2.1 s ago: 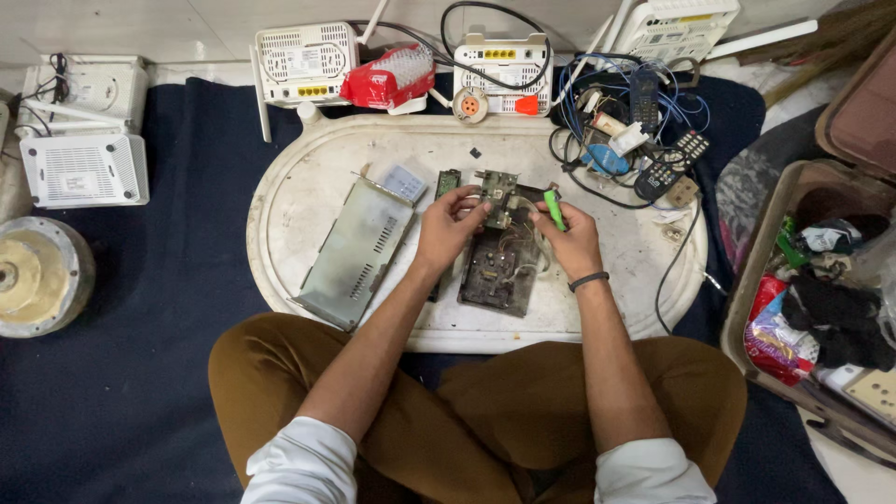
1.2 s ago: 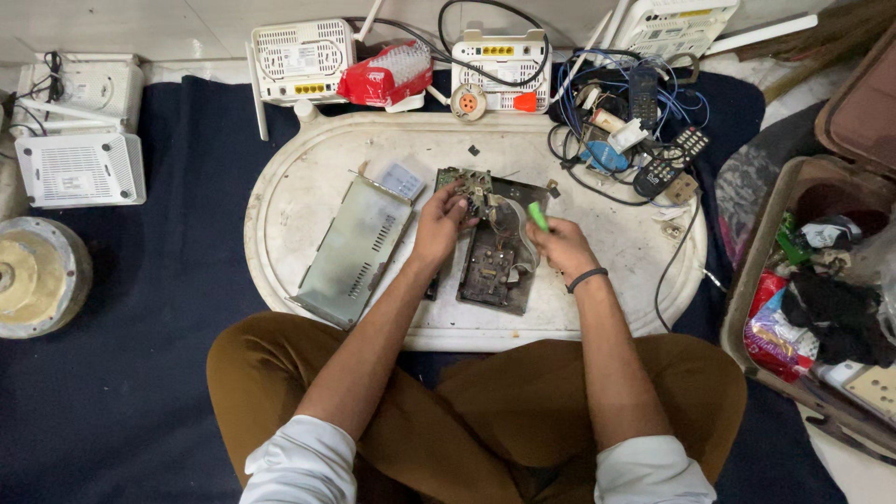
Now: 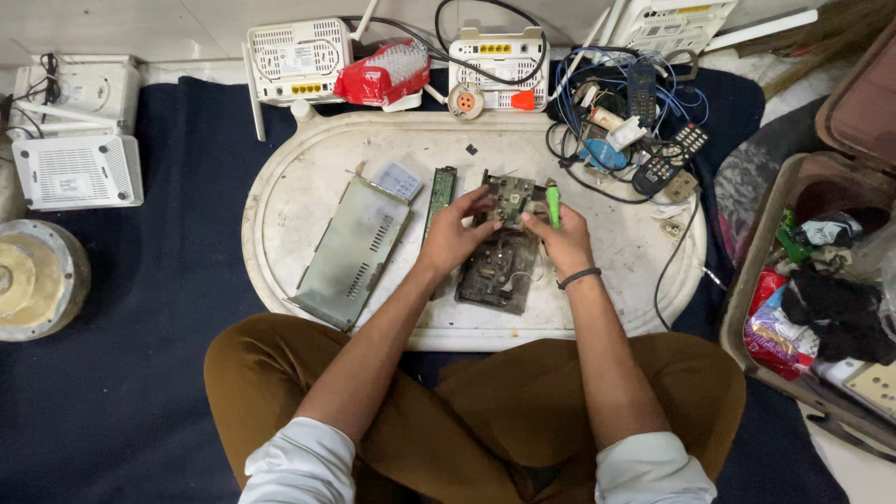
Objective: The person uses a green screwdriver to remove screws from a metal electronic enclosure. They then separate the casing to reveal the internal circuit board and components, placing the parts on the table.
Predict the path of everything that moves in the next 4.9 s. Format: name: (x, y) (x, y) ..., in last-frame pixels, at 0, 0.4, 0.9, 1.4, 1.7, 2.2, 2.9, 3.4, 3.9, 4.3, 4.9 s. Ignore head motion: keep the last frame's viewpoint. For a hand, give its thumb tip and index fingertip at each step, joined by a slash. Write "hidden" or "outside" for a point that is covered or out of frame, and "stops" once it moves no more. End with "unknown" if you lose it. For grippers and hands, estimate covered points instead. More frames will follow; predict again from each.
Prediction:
green screwdriver: (553, 210) (569, 216) (566, 216) (551, 214) (542, 213) (539, 206) (537, 205) (530, 210) stops
small square circuit board: (511, 202) (530, 207) (529, 208) (512, 210) (501, 210) stops
left hand: (496, 226)/(485, 185) (479, 232)/(472, 198) (478, 233)/(471, 203) (479, 232)/(473, 202) (477, 233)/(474, 204) (473, 230)/(473, 204) (476, 233)/(475, 205) (475, 233)/(475, 205) (481, 236)/(480, 192) (482, 242)/(492, 232) (475, 245)/(492, 232)
right hand: (525, 217)/(529, 210) (540, 219)/(550, 209) (539, 221)/(549, 212) (526, 221)/(536, 208) (518, 219)/(527, 211) (521, 210)/(526, 205) (520, 208)/(523, 202) (514, 217)/(530, 205) (517, 215)/(523, 202) (518, 214)/(525, 202) (512, 224)/(525, 210)

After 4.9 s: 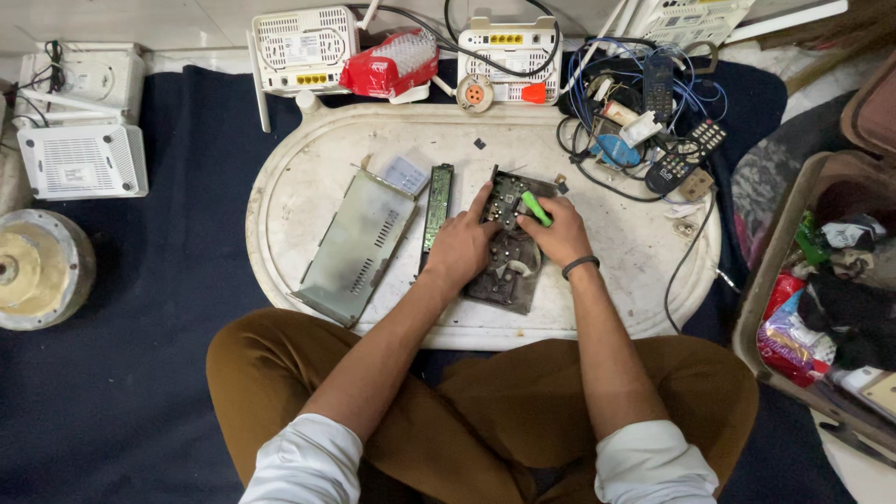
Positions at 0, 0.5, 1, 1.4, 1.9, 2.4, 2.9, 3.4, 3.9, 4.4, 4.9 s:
green screwdriver: (538, 211) (536, 208) (534, 205) (535, 203) (540, 201) (540, 203) (539, 202) (545, 202) (554, 199) stops
small square circuit board: (507, 203) (506, 203) (507, 202) (507, 200) (509, 201) (509, 202) (507, 201) (513, 202) (528, 200) hidden hidden
left hand: (482, 242)/(500, 229) (482, 242)/(499, 227) (484, 242)/(500, 226) (481, 243)/(501, 226) (479, 248)/(502, 221) (480, 245)/(501, 223) (478, 218)/(474, 184) (480, 221)/(479, 191) (488, 220)/(489, 186) (494, 222)/(496, 186) (498, 215)/(500, 186)
right hand: (520, 221)/(533, 207) (525, 217)/(530, 200) (523, 212)/(526, 192) (520, 218)/(518, 201) (526, 221)/(524, 193) (527, 223)/(525, 191) (525, 222)/(523, 190) (531, 220)/(527, 192) (542, 216)/(535, 189) stops

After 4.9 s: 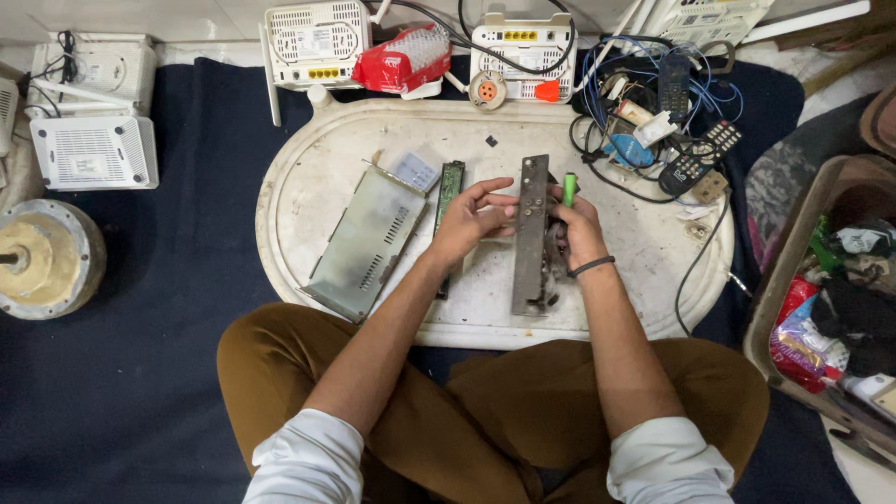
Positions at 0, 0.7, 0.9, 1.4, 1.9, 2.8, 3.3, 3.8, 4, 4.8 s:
small square circuit board: hidden (532, 200) (526, 199) (503, 196) (511, 198) (516, 204) stops
left hand: (508, 213)/(510, 183) (500, 205)/(505, 184) (503, 210)/(498, 186) (496, 217)/(487, 178) (506, 219)/(495, 183) (438, 203)/(436, 193) (447, 218)/(438, 216) (462, 217)/(431, 203) (466, 222)/(439, 211) (471, 221)/(435, 206)
right hand: (553, 207)/(546, 192) (547, 202)/(543, 187) (548, 199)/(538, 188) (547, 198)/(538, 181) (557, 197)/(555, 196) (567, 203)/(566, 203) stops

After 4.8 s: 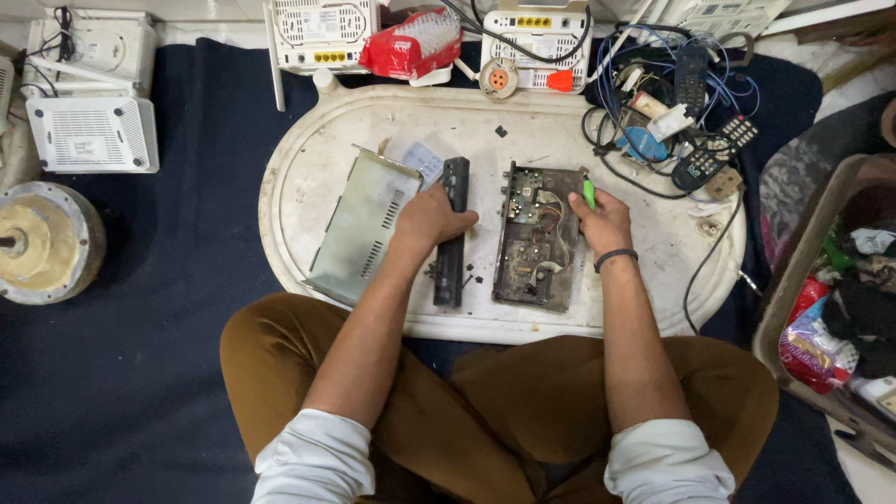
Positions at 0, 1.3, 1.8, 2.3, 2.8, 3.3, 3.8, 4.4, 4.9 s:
green screwdriver: (589, 197) (583, 197) (583, 196) (576, 196) (572, 200) (567, 202) (568, 198) (569, 196) (591, 184)
dark open metal chassis: (539, 238) (535, 237) (534, 236) (534, 236) (533, 236) (533, 235) (532, 236) (531, 234) (520, 190)
small square circuit board: (524, 199) (524, 199) (524, 199) (524, 199) (524, 199) (524, 199) (524, 199) (524, 199) (497, 166)
long black panel with green circuit strip: (452, 231) (465, 210) (463, 210) (456, 212) (448, 210) (443, 211) (435, 211) stops
left hand: (474, 215)/(438, 198) (440, 145)/(490, 202) (447, 151)/(484, 195) (476, 204)/(449, 174) (474, 200)/(451, 170) (471, 201)/(449, 174) (490, 194)/(487, 168) (505, 218)/(494, 180) (490, 191)/(483, 168)
right hand: (571, 196)/(573, 198) (567, 203)/(576, 194) (564, 198)/(578, 191) (553, 199)/(560, 192) (557, 197)/(564, 209) (548, 202)/(559, 211) (553, 199)/(562, 212) (556, 197)/(562, 206) (604, 168)/(576, 177)

